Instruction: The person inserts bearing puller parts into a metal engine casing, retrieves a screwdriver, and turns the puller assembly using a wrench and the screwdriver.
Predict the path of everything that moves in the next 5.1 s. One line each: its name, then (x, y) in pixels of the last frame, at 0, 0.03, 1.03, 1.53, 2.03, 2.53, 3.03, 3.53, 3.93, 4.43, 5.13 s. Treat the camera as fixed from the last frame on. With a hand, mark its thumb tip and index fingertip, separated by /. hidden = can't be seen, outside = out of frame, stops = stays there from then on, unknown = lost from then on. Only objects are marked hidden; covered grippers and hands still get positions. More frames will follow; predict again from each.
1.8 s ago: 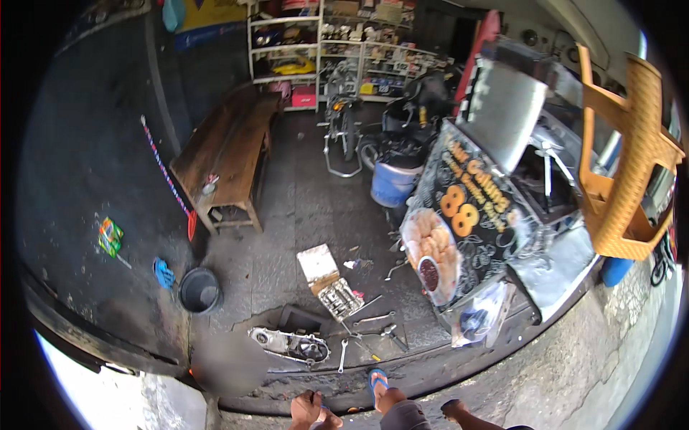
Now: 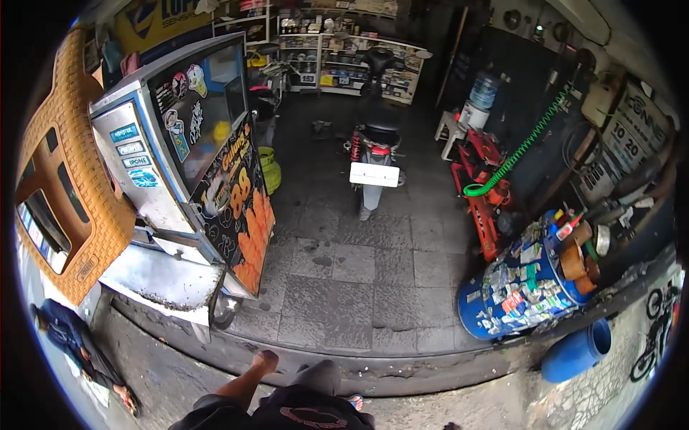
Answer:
screwdriver with red and black handle: hidden hidden hidden hidden hidden hidden (316, 121) (304, 107) (284, 118) (278, 168) (418, 237)
dirty grey rag: hidden hidden hidden hidden hidden hidden (311, 121) (295, 106) (289, 129) (292, 172) (412, 230)
left hand: (274, 362)/(275, 360) (272, 365)/(272, 363) (263, 215)/(265, 219) (253, 207)/(257, 208) (287, 153)/(290, 154) (286, 141)/(289, 143) (293, 152)/(296, 155) (294, 161)/(296, 167) (281, 130)/(283, 138) (285, 179)/(287, 180) (426, 231)/(418, 240)
right hand: (455, 410)/(453, 413) (465, 399)/(464, 402) (451, 157)/(453, 159) (334, 113)/(335, 115) (322, 135)/(323, 137) (309, 145)/(312, 147) (312, 122)/(316, 120) (303, 109)/(302, 107) (288, 118)/(286, 121) (285, 164)/(279, 172) (413, 230)/(420, 238)

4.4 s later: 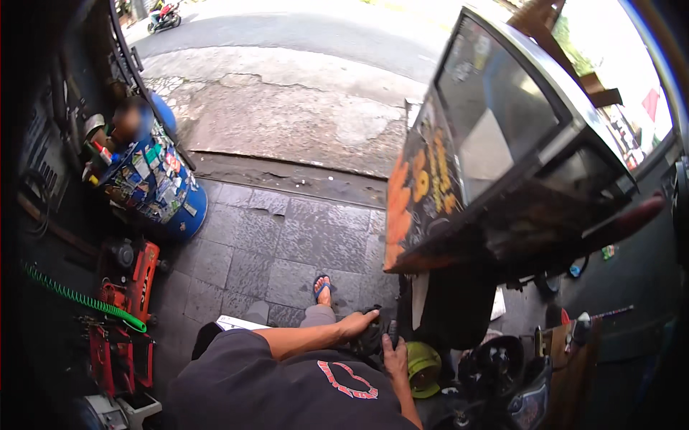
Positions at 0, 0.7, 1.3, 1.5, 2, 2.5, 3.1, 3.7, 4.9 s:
screwdriver with red and black handle: (392, 334) (233, 196) (190, 228) (161, 237) (166, 238) (201, 197) (269, 154) (306, 109) (439, 104)
dirty grey rag: (369, 333) (240, 216) (192, 247) (161, 257) (168, 257) (208, 206) (282, 163) (314, 108) (432, 106)
small round container with blue lid: hidden hidden hidden hidden (125, 169) (125, 169) (118, 174) (233, 215) (478, 163)
small blue plastic piece: hidden (118, 153) (118, 153) (116, 154) (161, 44) hidden hidden hidden hidden
left hand: (379, 313)/(376, 326) (220, 208)/(232, 206) (173, 242)/(176, 244) (147, 246)/(151, 250) (150, 245)/(156, 255) (193, 200)/(198, 203) (268, 163)/(271, 162) (311, 110)/(307, 110) (441, 109)/(436, 109)
right hand: (383, 336)/(390, 335) (235, 199)/(230, 200) (121, 160)/(119, 153) (123, 165)/(119, 165) (162, 45)/(168, 45) (173, 107)/(173, 112) (126, 168)/(108, 179) (234, 204)/(229, 222) (479, 153)/(480, 166)

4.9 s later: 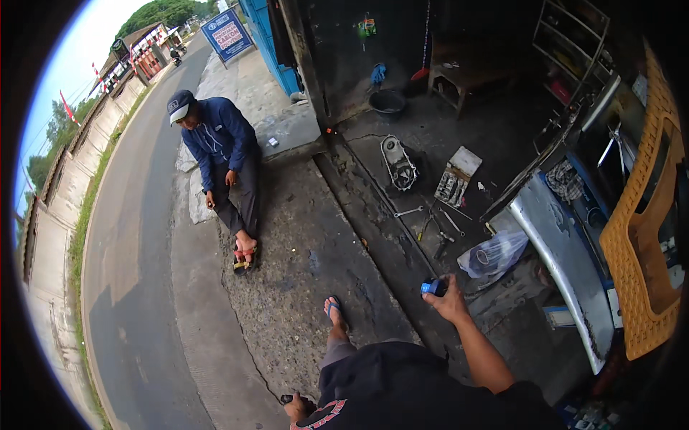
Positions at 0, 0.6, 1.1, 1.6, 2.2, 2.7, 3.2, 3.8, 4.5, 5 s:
large silver combination wrench: (408, 212) (408, 212) (408, 212) (408, 212) (408, 212) (409, 213) (392, 205) (370, 197) (389, 189) (392, 193)
screwdriver with red and black handle: (291, 400) (287, 210) (393, 215) (424, 240) (468, 240) (424, 216) (396, 190) (398, 189) stops
dirty grey rag: (304, 406) (284, 211) (394, 217) (422, 242) (458, 249) (455, 234) stops
small round container with blue lid: (434, 287) (418, 308) (434, 251) (434, 239) stops
left hand: (298, 392)/(301, 398) (293, 199)/(289, 206) (398, 219)/(390, 221) (427, 232)/(424, 242) (387, 227)/(386, 227) (398, 226)/(397, 221) (393, 227)/(392, 228) (360, 209)/(356, 212) (385, 199)/(380, 206) (389, 201)/(385, 208)
right hand: (425, 298)/(444, 280) (411, 302)/(432, 306) (429, 249)/(443, 248) (424, 234)/(430, 238) (464, 239)/(471, 243) (421, 211)/(426, 215) (392, 194)/(400, 181) (395, 191)/(400, 182) stops

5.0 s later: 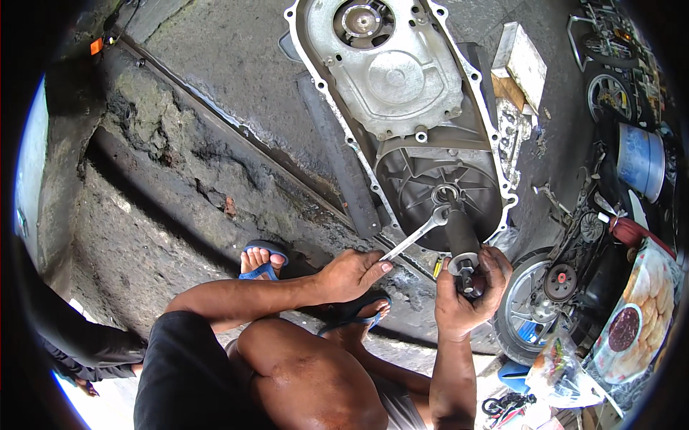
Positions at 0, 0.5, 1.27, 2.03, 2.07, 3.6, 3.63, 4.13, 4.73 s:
silver metal engine casing: (409, 121) (409, 121) (409, 121) (409, 121) (409, 121) (409, 121) (409, 121) (391, 122) (377, 131)
cylindrical steel bearing puller: (462, 240) (448, 238) (448, 238) (447, 239) (447, 239) (458, 236) (459, 235) (430, 243) (420, 253)
large silver combination wrench: (403, 245) (411, 244) (409, 244) (410, 242) (410, 242) (424, 228) (426, 228) (434, 214) (443, 209)
screwdriver with red and black handle: (476, 285) (467, 290) (536, 304) (519, 255) (515, 255) (516, 260) (517, 259) (460, 296) (440, 314)
left hand: (391, 264)/(377, 270) (402, 265)/(404, 272) (394, 256)/(389, 272) (396, 256)/(383, 272) (396, 255)/(382, 271) (393, 242)/(368, 257) (394, 241)/(368, 255) (380, 225)/(347, 221) (365, 230)/(334, 228)
right hand: (445, 266)/(481, 252) (454, 278)/(487, 263) (609, 310)/(593, 304) (568, 127)/(536, 163) (558, 123)/(529, 159) (528, 250)/(536, 242) (527, 253)/(535, 245) (463, 304)/(467, 298) (437, 316)/(449, 317)

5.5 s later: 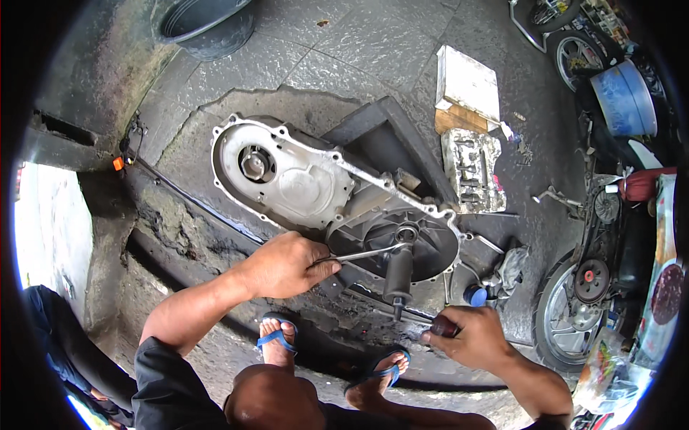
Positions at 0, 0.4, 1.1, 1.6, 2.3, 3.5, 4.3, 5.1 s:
silver metal engine casing: (334, 199) (343, 184) (331, 197) stops
cylindrical steel bearing puller: (399, 275) (402, 263) (386, 275) (377, 277) (375, 277) (386, 285) stops
large silver combination wrench: (358, 256) (355, 228) (332, 241) (284, 252) (328, 337) (354, 330) (389, 304) hidden
screwdriver with red and black handle: (441, 326) (471, 279) (455, 295) (464, 268) hidden hidden hidden hidden
left hand: (339, 267)/(323, 266) (342, 227)/(324, 209) (320, 249)/(308, 227) (263, 261)/(238, 248) (312, 341)/(296, 326) (340, 332)/(328, 320) (377, 312)/(366, 309) (402, 288)/(399, 285)
right hand: (426, 337)/(443, 330) (454, 295)/(470, 294) (453, 297)/(458, 285) (454, 274)/(457, 267) (383, 282)/(400, 252) (396, 272)/(406, 260) (395, 267)/(407, 255) (391, 268)/(406, 257)

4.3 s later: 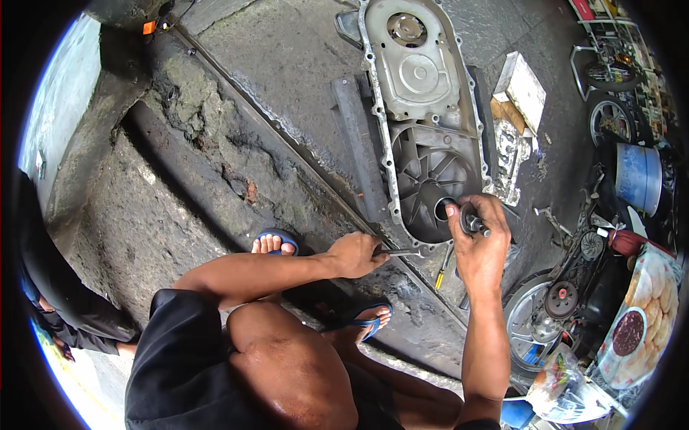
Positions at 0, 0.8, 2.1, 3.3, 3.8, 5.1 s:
cylindrical steel bearing puller: (461, 217) (465, 219) (468, 216) (466, 210) (473, 209) (468, 221)
large silver combination wrench: (396, 253) hidden hidden (464, 268) (464, 268) hidden
left hand: (388, 256)/(374, 251) (407, 242)/(402, 238) (427, 212)/(433, 184) (423, 194)/(435, 160) (431, 199)/(432, 171) (446, 223)/(458, 188)
right hand: (453, 210)/(467, 203) (449, 210)/(466, 204) (451, 229)/(470, 194) (472, 241)/(468, 231) (471, 237)/(478, 221) (478, 237)/(490, 225)

